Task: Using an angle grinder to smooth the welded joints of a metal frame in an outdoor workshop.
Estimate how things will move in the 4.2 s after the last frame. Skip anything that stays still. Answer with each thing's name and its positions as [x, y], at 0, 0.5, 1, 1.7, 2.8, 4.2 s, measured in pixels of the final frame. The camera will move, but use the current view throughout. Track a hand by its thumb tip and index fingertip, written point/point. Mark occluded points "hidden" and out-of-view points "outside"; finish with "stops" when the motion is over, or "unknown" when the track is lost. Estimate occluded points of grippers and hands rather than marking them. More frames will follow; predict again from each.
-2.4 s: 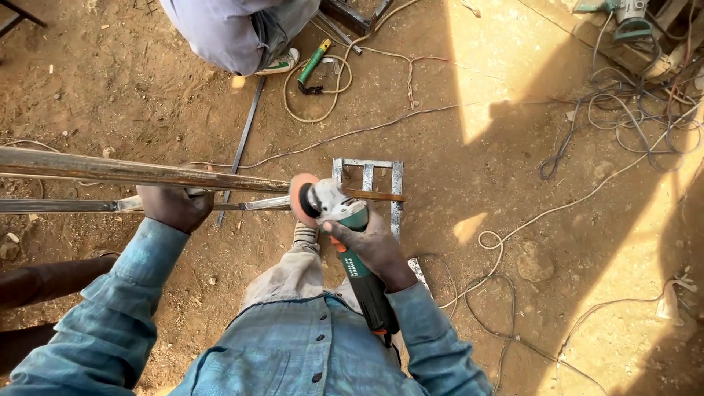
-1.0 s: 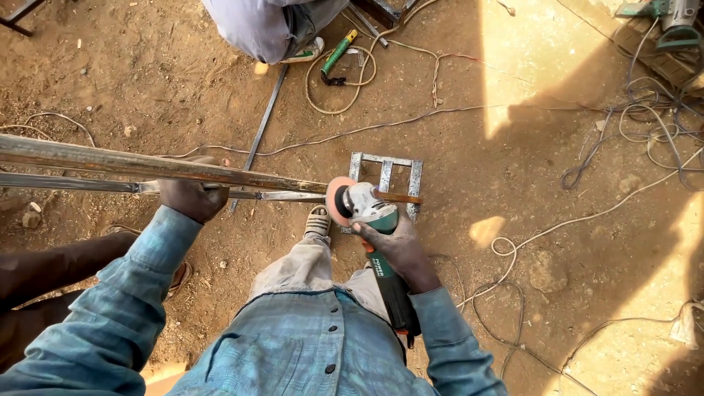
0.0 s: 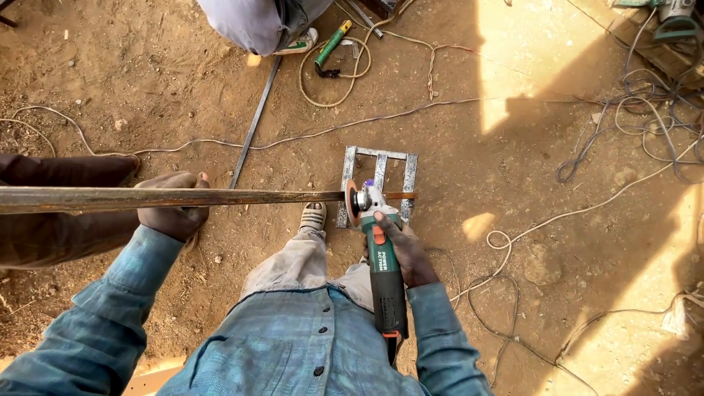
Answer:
green angle grinder: [381, 251] [402, 245] [388, 250] [392, 250] [420, 228] [379, 245]
ladder-like welded metal frame: [198, 198] [200, 208] [207, 206] [216, 203] [248, 200] [221, 148]
left hand: [207, 178]/[185, 203] [205, 185]/[188, 217] [200, 185]/[182, 217] [203, 181]/[181, 215] [176, 189]/[163, 220] [191, 128]/[180, 144]
right hand: [368, 212]/[370, 223] [392, 205]/[391, 225] [385, 217]/[381, 223] [392, 217]/[386, 224] [429, 198]/[416, 209] [385, 211]/[378, 218]

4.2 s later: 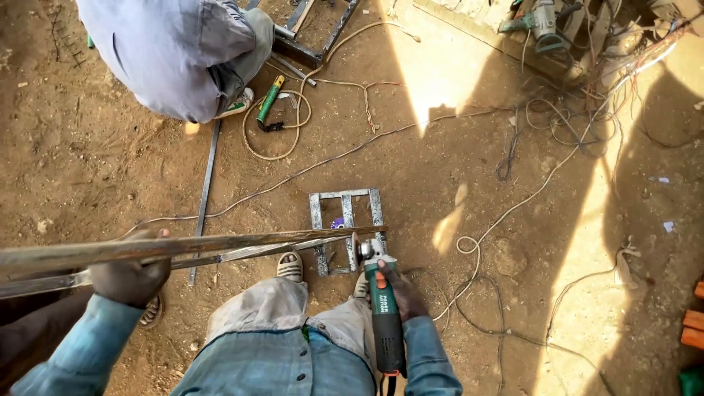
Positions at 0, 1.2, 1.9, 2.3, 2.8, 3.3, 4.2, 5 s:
green angle grinder: [382, 299] [383, 322] [329, 280] [349, 329] [352, 313] [365, 250] [362, 243] [346, 189]
ladder-like welded metal frame: [204, 251] [269, 133] [252, 100] [302, 149] [343, 156] [339, 151] [341, 147] [331, 100]
left hand: [168, 239]/[157, 259] [326, 141]/[311, 132] [312, 102]/[305, 94] [335, 148]/[348, 139] [329, 155]/[331, 147] [326, 151]/[332, 139] [315, 149]/[321, 138] [299, 120]/[310, 102]
right hand: [379, 265]/[372, 272] [402, 296]/[389, 289] [349, 261]/[341, 263] [367, 317]/[342, 316] [368, 302]/[354, 307] [382, 225]/[374, 233] [377, 218]/[371, 227] [345, 163]/[363, 172]

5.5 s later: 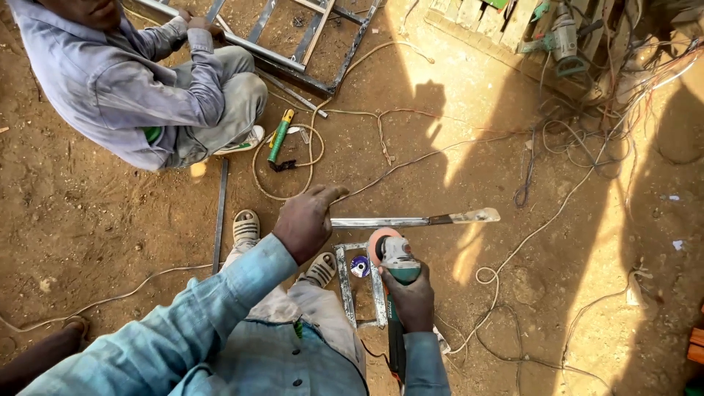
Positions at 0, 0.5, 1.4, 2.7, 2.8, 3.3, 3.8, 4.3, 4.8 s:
green angle grinder: [399, 288] [393, 289] [380, 302] [380, 262] [380, 260] [383, 263] [386, 266] [384, 264] [382, 260]
ladder-like welded metal frame: [380, 222] [374, 241] [373, 237] [368, 204] [365, 202] [358, 197] [358, 194] stops
left hand: [318, 208]/[346, 188] [330, 228]/[343, 216] [328, 236]/[341, 222] [315, 244]/[332, 243] [314, 242]/[330, 243] [312, 239]/[328, 237] stops
right hand: [383, 269]/[408, 262] [373, 259]/[409, 255] [361, 288]/[386, 283] [368, 261]/[395, 250] [368, 259]/[395, 245] [373, 264]/[394, 250] [379, 267]/[401, 252] [376, 263]/[398, 250] [371, 259]/[394, 242]

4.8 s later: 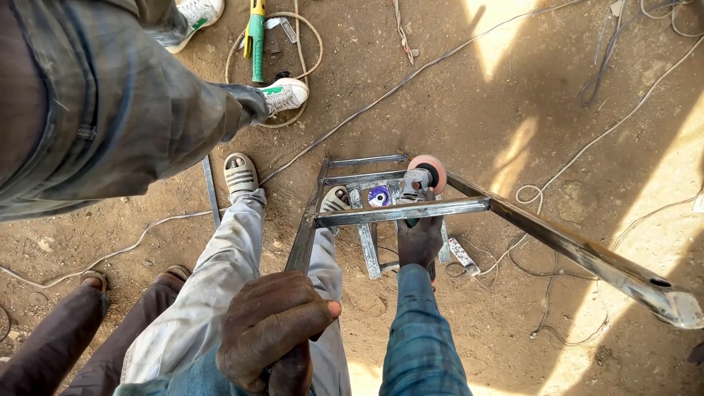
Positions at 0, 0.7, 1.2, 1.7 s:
green angle grinder: [414, 218] [411, 229] [397, 279] [447, 343]
ladder-like welded metal frame: [396, 208] [395, 212] [390, 230] [417, 299]
left hand: [300, 345]/[338, 309] [294, 344]/[333, 312] [291, 346]/[333, 315] outside
right hand: [399, 214]/[431, 193] [394, 232]/[432, 212] [376, 277]/[419, 246] [432, 335]/[471, 313]

